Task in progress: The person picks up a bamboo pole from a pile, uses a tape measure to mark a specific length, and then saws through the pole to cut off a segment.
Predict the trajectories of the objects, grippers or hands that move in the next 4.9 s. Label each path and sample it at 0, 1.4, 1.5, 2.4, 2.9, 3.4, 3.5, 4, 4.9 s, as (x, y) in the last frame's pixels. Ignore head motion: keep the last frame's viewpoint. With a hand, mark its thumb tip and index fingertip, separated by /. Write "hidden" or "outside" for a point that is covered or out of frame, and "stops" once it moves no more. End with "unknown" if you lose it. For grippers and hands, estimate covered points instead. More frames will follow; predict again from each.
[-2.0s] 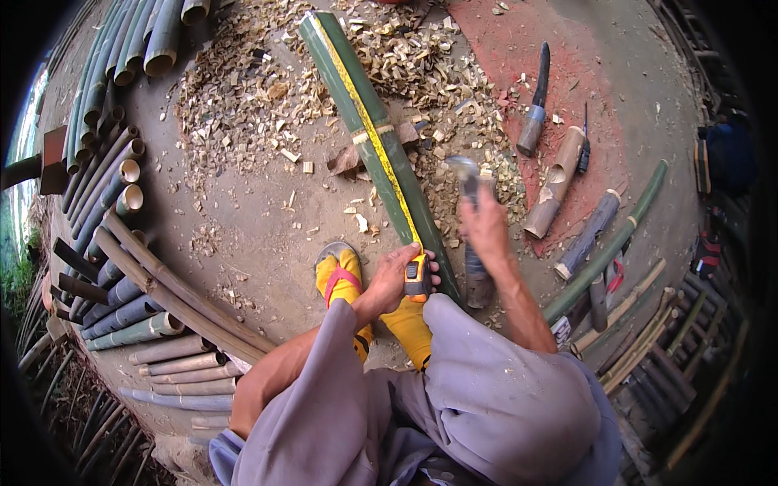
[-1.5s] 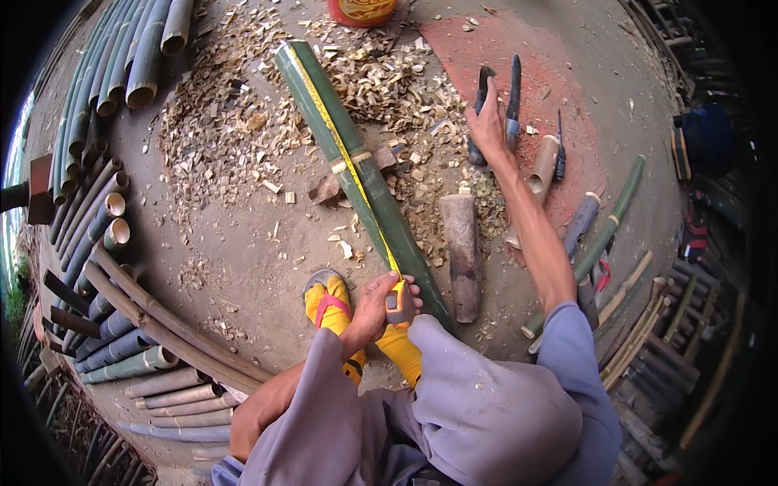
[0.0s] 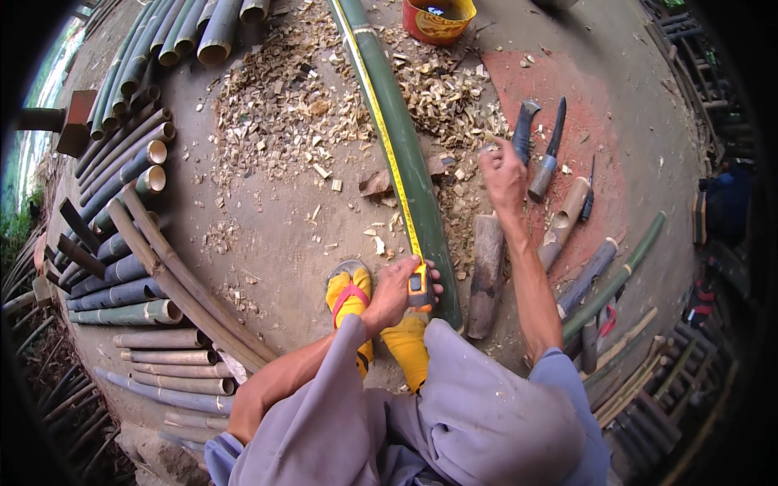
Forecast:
long green bamboo pole: (401, 140) (401, 140) (401, 140) (401, 140) (401, 140) (403, 129) (399, 129) (407, 163) (407, 163)
hooked knife with black wrapped handle: (523, 131) (440, 215) (439, 215) (532, 184) (514, 131) (514, 131) (514, 131) (514, 131) (527, 182)
left hand: (416, 256)/(431, 266) (426, 266)/(437, 279) (426, 265)/(437, 279) (422, 264)/(434, 276) (413, 271)/(425, 281) (409, 261)/(425, 271) (407, 257)/(424, 266) (421, 258)/(435, 268) (424, 255)/(437, 267)
right hand: (483, 152)/(495, 141) (436, 220)/(440, 205) (434, 219)/(439, 205) (527, 171)/(540, 155) (488, 185)/(505, 160) (429, 308)/(447, 279) (424, 283)/(442, 254) (467, 217)/(474, 191) (517, 175)/(518, 158)

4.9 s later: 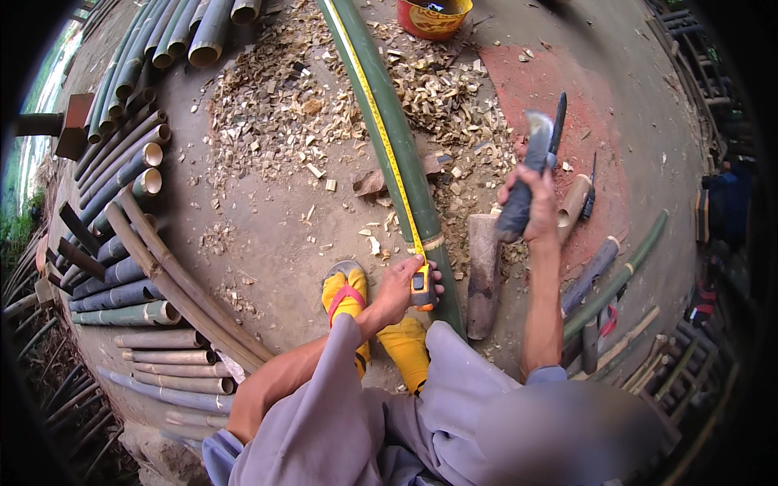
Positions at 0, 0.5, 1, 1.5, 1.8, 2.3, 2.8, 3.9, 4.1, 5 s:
orange and black tape measure: (422, 286) (423, 287) (422, 286) (425, 287) (399, 273) (383, 281) (376, 299) (390, 310) (403, 328) (425, 327)
hooked knife with black wrapped handle: (525, 180) (435, 218) (434, 215) (539, 216) (532, 134) (516, 120) stops
left hand: (420, 255)/(433, 267) (421, 255)/(436, 266) (421, 255)/(435, 266) (422, 263)/(435, 273) (393, 241)/(405, 242) (379, 250)/(393, 254) (376, 271)/(387, 272) (402, 307)/(398, 310) (410, 333)/(409, 328) (425, 334)/(431, 329)
right hand: (514, 172)/(516, 155) (429, 220)/(436, 208) (429, 219)/(436, 209) (525, 208)/(525, 205) (525, 127)/(543, 110) (497, 161)/(517, 144) (456, 351)/(480, 338) (479, 320)/(493, 298) (482, 364)/(483, 353) (464, 444)/(466, 441)

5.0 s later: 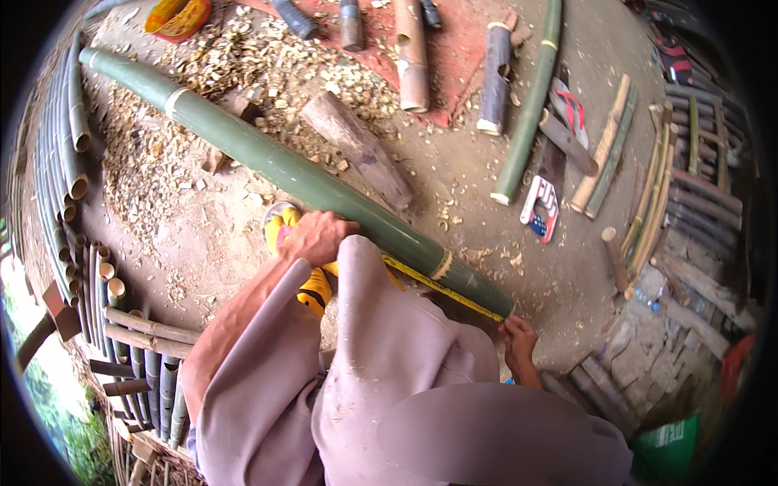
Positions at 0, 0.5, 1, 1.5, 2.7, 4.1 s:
orange and black tape measure: (343, 233) (232, 171) (206, 135) (201, 126) (200, 124) (227, 142)
hooked knife with black wrapped handle: (293, 17) (293, 17) (291, 12) (254, 122) (337, 93) (336, 200)
left hand: (346, 239)/(353, 231) (247, 172)/(240, 139) (218, 136)/(213, 107) (210, 129)/(209, 103) (210, 129)/(209, 107) (239, 148)/(235, 122)
right hand: (508, 322)/(510, 317) (439, 130)/(438, 111) (303, 28)/outside (252, 124)/(256, 116) (333, 90)/(336, 81) (338, 205)/(341, 189)

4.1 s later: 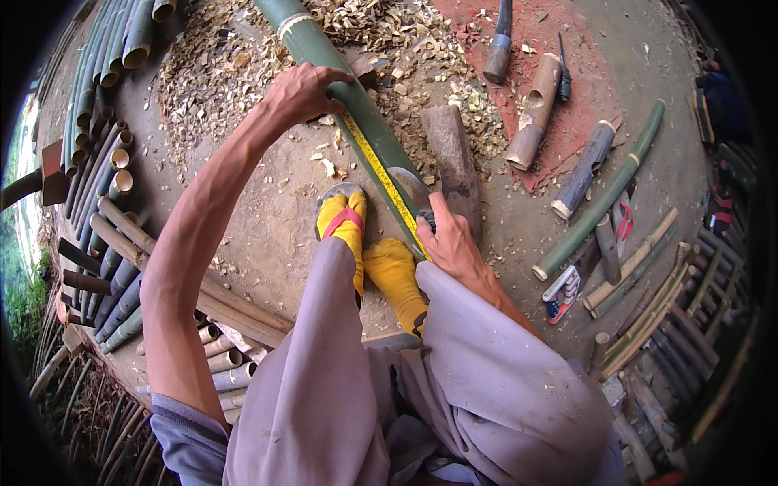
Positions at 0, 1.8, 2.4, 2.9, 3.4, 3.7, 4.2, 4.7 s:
orange and black tape measure: (332, 95) (379, 169) (382, 168) (382, 169) (383, 168) (383, 168) (384, 167) (388, 173)
hooked knife with black wrapped handle: (425, 216) (508, 386) (506, 382) (494, 340) (485, 325) (484, 324) (483, 323) (571, 318)
left hand: (342, 107)/(351, 79) (388, 186)/(401, 151) (386, 183)/(400, 148) (389, 189)/(398, 153) (389, 187)/(400, 151) (389, 184)/(402, 149) (390, 185)/(403, 151) (396, 185)/(410, 151)
right hand: (422, 220)/(431, 206) (495, 376)/(509, 373) (493, 372)/(503, 370) (481, 339)/(488, 330) (470, 318)/(480, 311) (469, 316)/(479, 309) (470, 315)/(479, 308) (565, 296)/(568, 293)

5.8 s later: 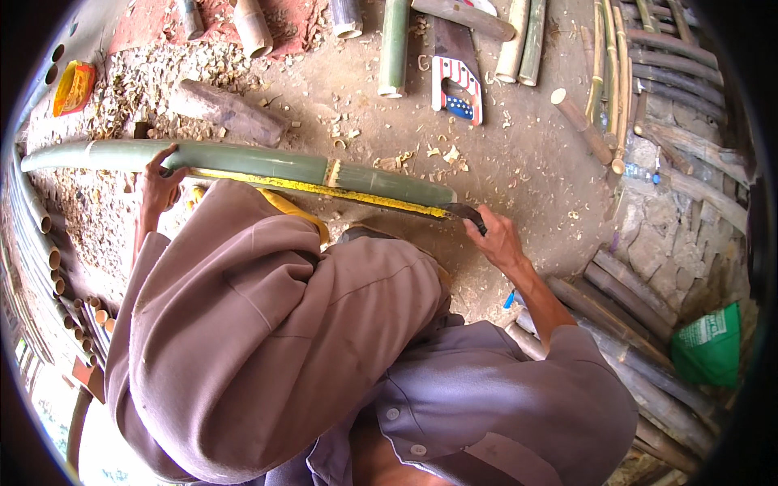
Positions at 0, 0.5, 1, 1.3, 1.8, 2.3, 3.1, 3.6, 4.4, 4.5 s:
orange and black tape measure: (170, 166) (170, 167) (171, 168) (177, 168) (182, 167) (229, 215) (184, 183) (196, 50) outside outside
hooked knife with black wrapped handle: (469, 216) (468, 215) (469, 210) (520, 130) (305, 57) (338, 52) (298, 33) stops
left hand: (185, 169)/(177, 144) (186, 169)/(177, 144) (184, 169)/(176, 144) (194, 171)/(183, 150) (197, 168)/(180, 143) (238, 220)/(240, 208) (162, 169)/(176, 169) (183, 198)/(187, 190) (162, 203)/(151, 200) (156, 191)/(137, 192)
right hand: (470, 222)/(477, 216) (465, 220)/(477, 215) (467, 214)/(476, 206) (512, 113)/(511, 122) (291, 47)/(301, 48) (329, 39)/(321, 8) (192, 187)/(178, 157) (185, 48)/(196, 33) (315, 87)/(316, 55) (320, 148)/(312, 116)

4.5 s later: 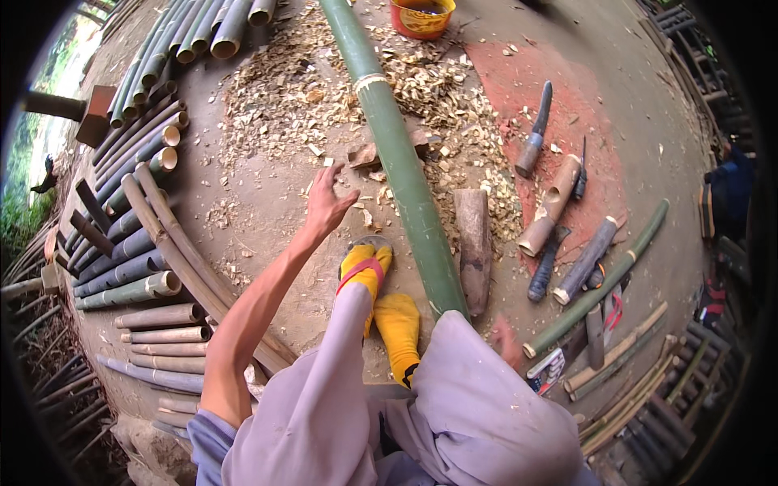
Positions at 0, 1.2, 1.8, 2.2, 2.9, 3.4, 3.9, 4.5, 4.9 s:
long green bamboo pole: (406, 176) (393, 158) (399, 177) (395, 171) (392, 178) (398, 151) (374, 138) stops
short dark gray bamboo tube: (586, 260) (586, 260) (586, 260) (586, 260) (586, 260) (586, 260) (588, 252) (471, 180) (397, 114)
left hand: (355, 191)/(341, 162) (358, 167)/(354, 149) (338, 182)/(339, 158) (314, 193)/(316, 174) (301, 212)/(311, 192) (360, 185)/(375, 170) (366, 181)/(377, 169) (461, 131)/(466, 138) (409, 100)/(375, 85)
right hand: (480, 342)/(496, 318) (449, 322)/(461, 305) (474, 359)/(487, 345) (510, 384)/(522, 374) (507, 393)/(520, 386) (448, 272)/(463, 258) (554, 278)/(577, 280) (485, 274)/(465, 241) (471, 210)/(483, 182)

